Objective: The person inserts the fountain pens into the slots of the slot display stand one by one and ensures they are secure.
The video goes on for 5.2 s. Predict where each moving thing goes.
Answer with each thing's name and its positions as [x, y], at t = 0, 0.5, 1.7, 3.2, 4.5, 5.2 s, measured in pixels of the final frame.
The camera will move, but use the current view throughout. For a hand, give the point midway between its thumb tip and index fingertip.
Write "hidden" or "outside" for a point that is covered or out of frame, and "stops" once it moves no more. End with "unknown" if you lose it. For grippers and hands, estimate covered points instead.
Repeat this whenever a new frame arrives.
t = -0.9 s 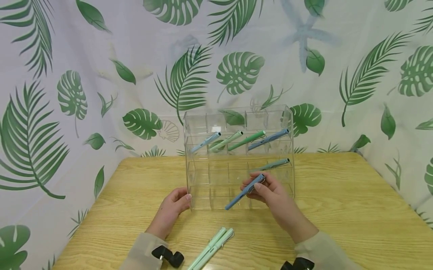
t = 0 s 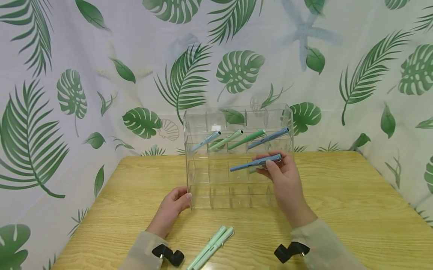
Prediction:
dark blue fountain pen: [256, 163] [254, 159] [247, 166] stops
right hand: [270, 155] [266, 153] [255, 157] [267, 157] [268, 174] [255, 188]

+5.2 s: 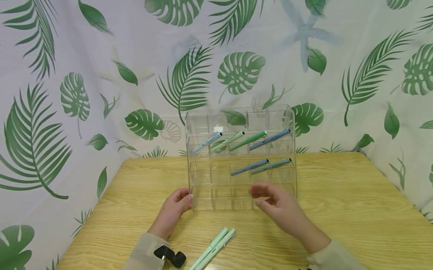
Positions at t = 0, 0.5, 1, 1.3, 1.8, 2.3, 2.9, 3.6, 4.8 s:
mint green fountain pen: [216, 250] [216, 250] [216, 250] [216, 250] [218, 251] [220, 252] [224, 250] [226, 246] [233, 214]
right hand: [256, 189] [243, 204] [234, 221] [233, 226] [233, 229] [233, 232] [236, 229] [238, 223] [244, 195]

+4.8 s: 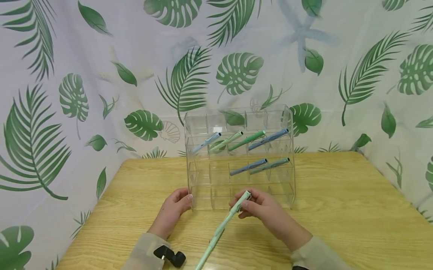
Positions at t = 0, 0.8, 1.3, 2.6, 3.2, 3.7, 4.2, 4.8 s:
mint green fountain pen: [232, 213] [240, 182] [243, 172] [230, 163] [226, 166] [224, 166] [226, 167] [228, 168]
right hand: [242, 194] [253, 172] [255, 164] [238, 158] [235, 159] [231, 159] [235, 158] [242, 160]

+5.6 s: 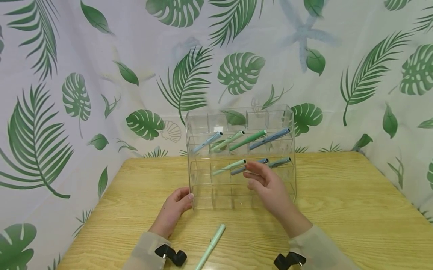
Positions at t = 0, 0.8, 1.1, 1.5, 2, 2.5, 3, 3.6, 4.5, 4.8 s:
mint green fountain pen: [211, 248] [211, 248] [211, 248] [211, 248] [211, 248] [211, 248] [209, 248] [211, 246] [215, 235] [217, 232]
right hand: [251, 168] [236, 198] [230, 206] [224, 213] [222, 222] [222, 226] [225, 230] [227, 226] [226, 215] [226, 212]

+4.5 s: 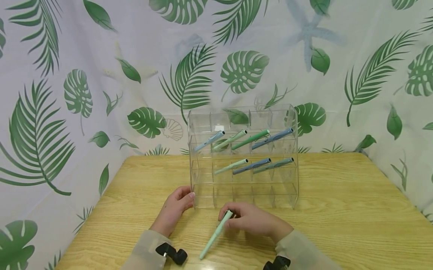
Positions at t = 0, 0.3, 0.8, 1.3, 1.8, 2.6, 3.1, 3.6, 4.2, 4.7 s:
mint green fountain pen: [216, 235] [218, 231] [222, 222] [226, 216] [227, 202] [225, 177] [221, 165] [218, 161] [214, 166] [210, 166]
right hand: [228, 215] [228, 211] [227, 206] [229, 199] [232, 189] [234, 166] [231, 156] [228, 153] [223, 159] [219, 159]

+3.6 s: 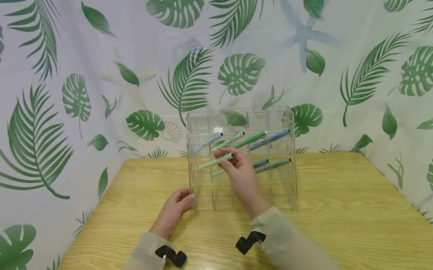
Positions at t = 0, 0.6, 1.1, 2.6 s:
mint green fountain pen: [216, 162] [213, 167] [208, 167] [208, 169]
right hand: [226, 154] [221, 160] [218, 160] [222, 160]

